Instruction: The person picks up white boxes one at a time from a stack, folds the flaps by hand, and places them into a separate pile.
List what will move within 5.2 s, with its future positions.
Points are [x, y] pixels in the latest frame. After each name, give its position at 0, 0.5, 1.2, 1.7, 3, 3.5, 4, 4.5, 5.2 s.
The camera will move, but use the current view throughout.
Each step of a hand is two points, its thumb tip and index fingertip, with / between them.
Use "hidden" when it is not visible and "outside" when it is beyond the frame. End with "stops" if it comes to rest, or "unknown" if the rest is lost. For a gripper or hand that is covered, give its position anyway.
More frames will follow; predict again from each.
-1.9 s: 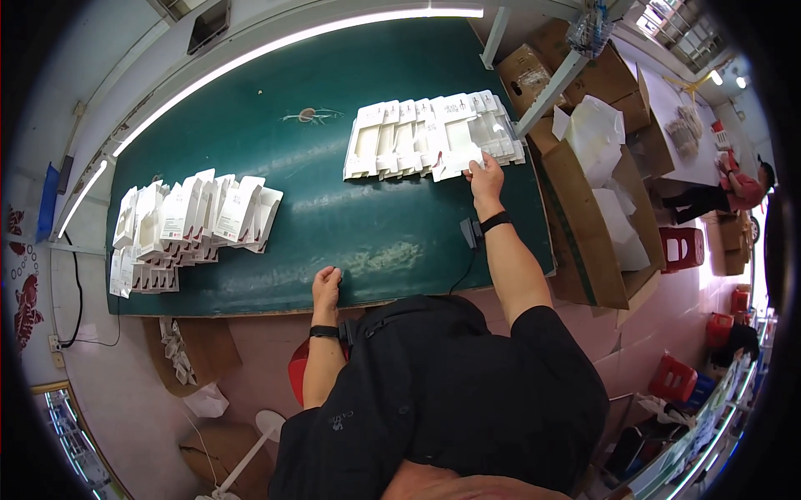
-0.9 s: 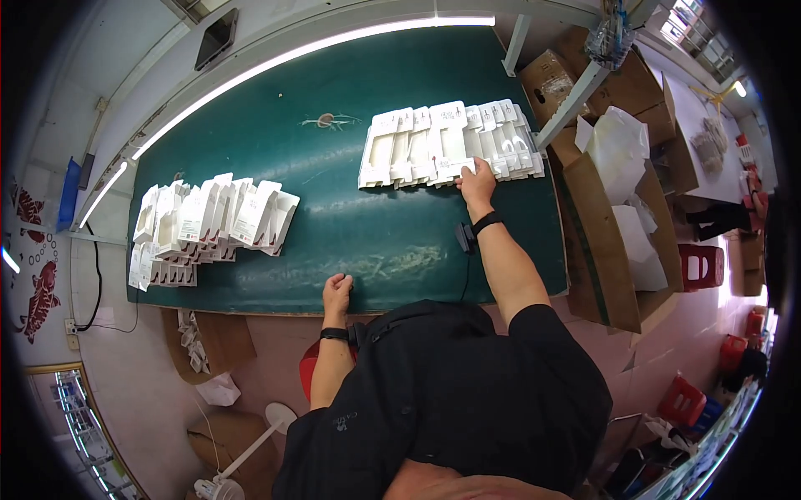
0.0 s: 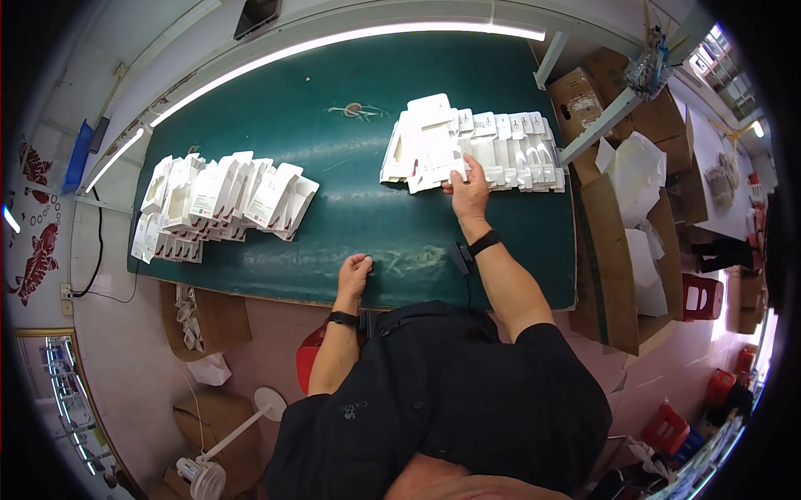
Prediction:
flattened white window box: [433, 142] [403, 149] [429, 160] [463, 154] [509, 148] [509, 155] [501, 154] [487, 164] [487, 166]
pile of flattened white boxes: [478, 151] [478, 151] [495, 143] [517, 143] [540, 142] [537, 147] [528, 144] stops
left hand: [370, 258]/[365, 255] [373, 194]/[364, 185] [430, 191]/[423, 168] [462, 193]/[459, 170] [500, 203]/[504, 181] [464, 198]/[466, 185] [363, 221]/[366, 211] [357, 251]/[359, 243] [354, 253]/[357, 247]
right hand: [456, 171]/[466, 156] [405, 180]/[407, 169] [515, 205]/[516, 202] [532, 201]/[536, 197] [514, 184]/[523, 172] [497, 191]/[505, 179] [489, 190]/[498, 175] [499, 187]/[507, 166] [497, 172]/[507, 161]

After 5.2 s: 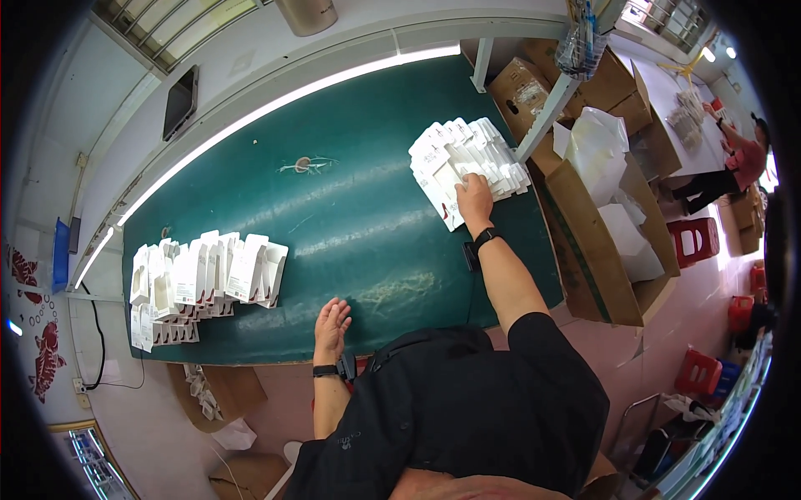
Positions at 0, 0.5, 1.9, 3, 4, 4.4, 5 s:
flattened white window box: [442, 189] [432, 201] [406, 213] [398, 203] [416, 191] stops
left hand: [335, 307]/[337, 300] [337, 302]/[340, 296] [343, 303]/[346, 297] [398, 250]/[395, 243] [402, 233]/[400, 230] [364, 261]/[367, 258] [327, 375]/[332, 370]
right hand: [453, 192]/[461, 178] [453, 194]/[459, 172] [416, 250]/[415, 232] [433, 224]/[438, 226] [442, 241]/[443, 241] [443, 251]/[442, 251] [434, 264]/[433, 263]

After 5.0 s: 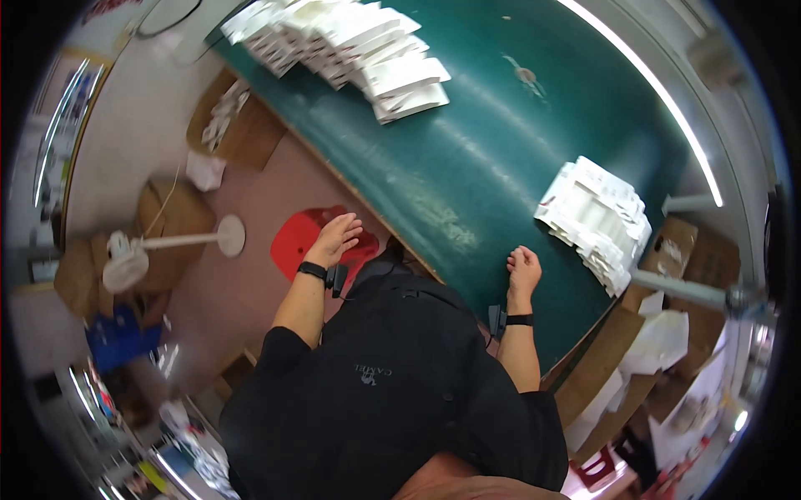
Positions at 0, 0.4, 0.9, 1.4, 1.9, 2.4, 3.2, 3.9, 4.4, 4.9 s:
white printed window box: [404, 75] [404, 75] [404, 75] [404, 75] [404, 75] [404, 75] [405, 79] [403, 90] [398, 78] [399, 91]
left hand: [350, 217]/[355, 217] [328, 240]/[331, 244] [325, 215]/[328, 220] [327, 208]/[330, 212] [315, 175]/[318, 174] [356, 107]/[361, 106] [340, 109]/[349, 110] [350, 106]/[359, 102] [381, 81]/[400, 80] [384, 84]/[409, 91]
right hand: [516, 249]/[515, 247] [517, 247]/[522, 246] [516, 246]/[527, 251] [512, 248]/[524, 252] [507, 248]/[519, 249] [470, 190]/[484, 190] [432, 75]/[442, 87] [422, 88]/[434, 86] [403, 111]/[426, 98] [391, 109]/[421, 88]

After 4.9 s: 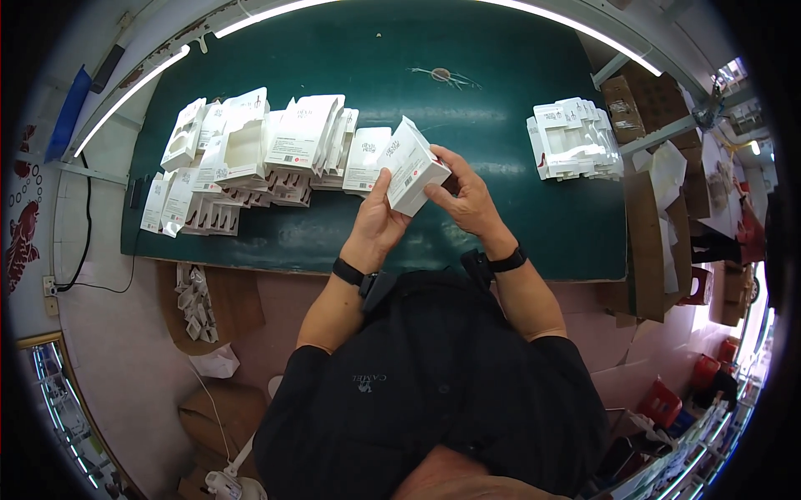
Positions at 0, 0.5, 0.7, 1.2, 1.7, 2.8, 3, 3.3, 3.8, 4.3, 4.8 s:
white printed window box: [412, 167] [410, 164] [411, 164] [405, 164] [408, 169] [417, 165] [415, 163] [413, 160] [408, 163] [420, 165] [431, 168]
right hand: [427, 189]/[431, 152] [428, 185]/[431, 152] [429, 186]/[433, 152] [425, 195]/[426, 155] [436, 181]/[436, 150] [422, 183]/[423, 160] [414, 202]/[416, 168] [416, 196]/[428, 164] [426, 205]/[419, 189] [456, 189]/[448, 183] [458, 191]/[450, 190]

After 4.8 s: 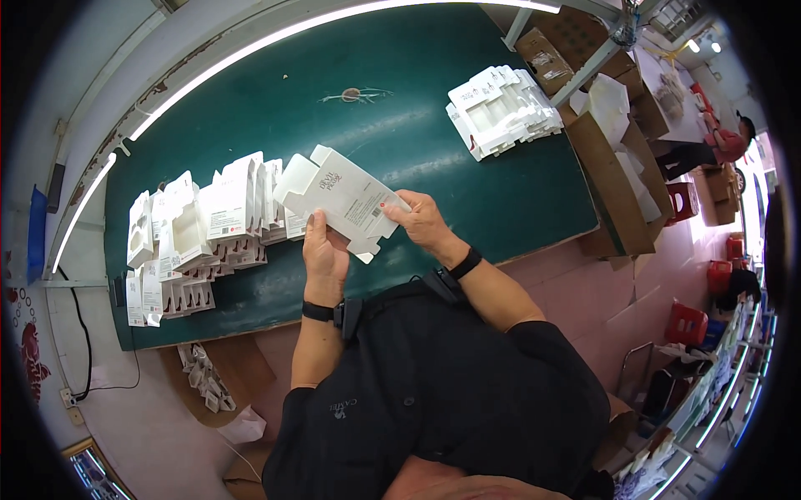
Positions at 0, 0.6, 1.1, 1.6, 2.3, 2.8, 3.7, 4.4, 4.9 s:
white printed window box: [344, 200] [337, 191] [364, 185] [370, 167] [457, 125] stops
white printed window box: [295, 221] [295, 221] [295, 221] [295, 221] [295, 221] [303, 205] [341, 191] [347, 182] [346, 188]
left hand: [318, 211]/[323, 197] [360, 208]/[359, 195] [357, 215]/[358, 209] [358, 211]/[358, 209] [295, 245]/[294, 252] [299, 231]/[292, 244] [340, 213]/[343, 206] [329, 195]/[343, 185] [328, 200]/[342, 189]
right hand: [386, 208]/[379, 209] [388, 226]/[380, 207] [410, 189]/[408, 186] [409, 182]/[403, 180] [477, 151]/[480, 160] [474, 158]/[476, 171] [366, 206]/[362, 189] [359, 205]/[360, 179] [359, 209]/[359, 184]

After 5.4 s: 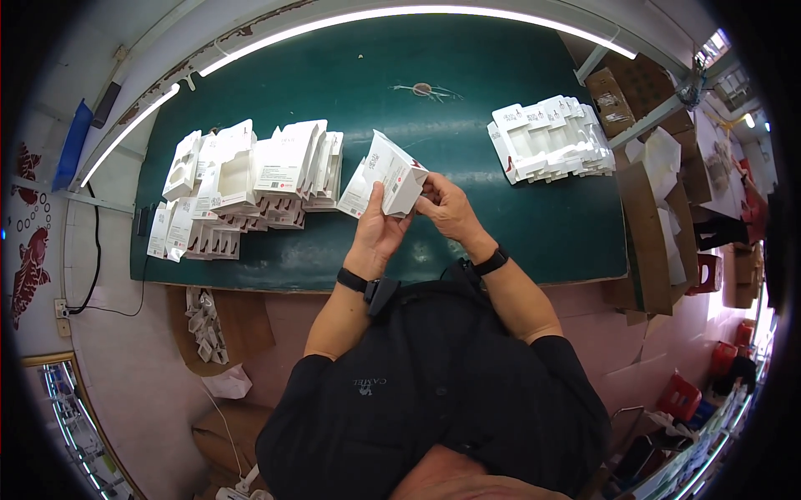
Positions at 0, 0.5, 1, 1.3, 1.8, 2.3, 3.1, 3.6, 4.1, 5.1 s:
white printed window box: [396, 174] [400, 182] [398, 180] [392, 178] [389, 182] [398, 187] [392, 176] [440, 155] [506, 145] [499, 141]
white printed window box: [355, 190] [355, 190] [355, 190] [355, 190] [355, 190] [355, 190] [355, 190] [355, 190] [355, 190] [388, 188]
left hand: [378, 184]/[393, 177] [389, 191]/[398, 187] [387, 191]/[399, 186] [381, 189]/[395, 183] [384, 192]/[396, 185] [382, 189]/[387, 177] [398, 196]/[397, 184] [391, 208]/[390, 202] [350, 221]/[343, 222] [378, 217]/[356, 215]
right hand: [414, 197]/[415, 180] [432, 183]/[439, 164] [409, 204]/[407, 183] [403, 210]/[406, 187] [414, 211]/[407, 200] [436, 204]/[428, 194] [428, 217]/[425, 199] [469, 185]/[467, 177] [523, 166]/[532, 162] [450, 200]/[455, 196]

